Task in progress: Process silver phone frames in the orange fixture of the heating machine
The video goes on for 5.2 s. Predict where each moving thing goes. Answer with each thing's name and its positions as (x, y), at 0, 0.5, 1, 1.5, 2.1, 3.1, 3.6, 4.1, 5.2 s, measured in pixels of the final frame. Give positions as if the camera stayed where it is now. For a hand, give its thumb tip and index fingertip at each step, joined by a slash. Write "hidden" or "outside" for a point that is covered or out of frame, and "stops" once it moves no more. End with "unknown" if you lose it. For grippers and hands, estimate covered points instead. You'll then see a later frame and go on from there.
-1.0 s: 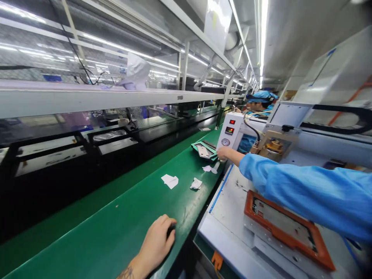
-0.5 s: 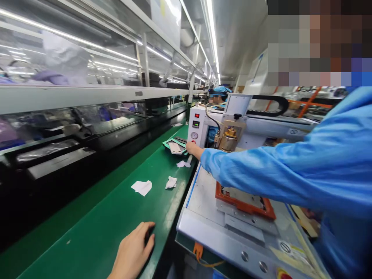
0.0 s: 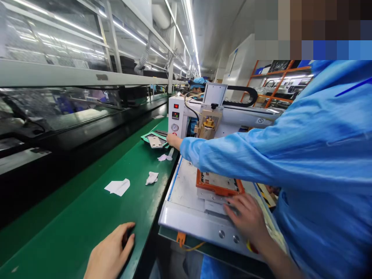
silver phone frame: (220, 181) (220, 181) (220, 181) (218, 181) (216, 181) (31, 237) (10, 222) (29, 205) (170, 262)
right hand: (227, 210)/(224, 207) (221, 194)/(222, 196) unknown

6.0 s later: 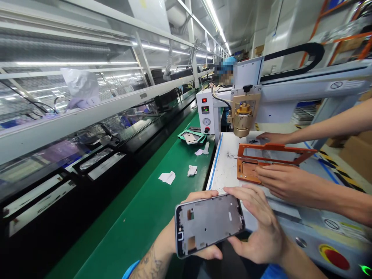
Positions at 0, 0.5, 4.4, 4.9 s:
left hand: (220, 270)/(210, 197) outside/(207, 197) unknown
right hand: (225, 223)/(235, 207) (238, 233)/(256, 206) (243, 238)/(226, 210) (255, 241)/(234, 218)

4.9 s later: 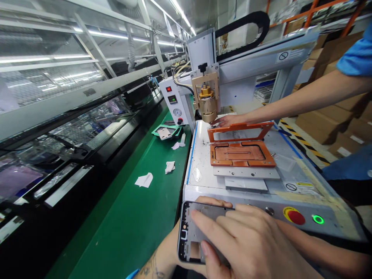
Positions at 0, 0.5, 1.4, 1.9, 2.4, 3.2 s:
silver phone frame: hidden (219, 231) (135, 246) (129, 263) (134, 266) (120, 269)
white wiping cloth: (144, 180) (144, 180) (144, 180) (152, 191) (161, 204) (114, 261)
right hand: (215, 238)/(194, 217) (235, 214)/(220, 213) (155, 174)/(163, 186) (148, 193)/(149, 193) (159, 205)/(159, 207) (120, 261)/(105, 263)

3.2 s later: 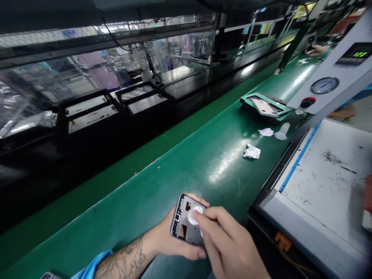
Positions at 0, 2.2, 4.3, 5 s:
silver phone frame: (196, 225) (195, 235) (197, 236) (203, 231)
white wiping cloth: (195, 215) (201, 227) hidden (228, 229)
left hand: (202, 263)/(201, 204) (211, 274)/(215, 225) (210, 275)/(213, 216) (208, 270)/(205, 209)
right hand: (211, 228)/(194, 214) (195, 215)/(188, 214) (204, 228)/(191, 223) (226, 210)/(223, 209)

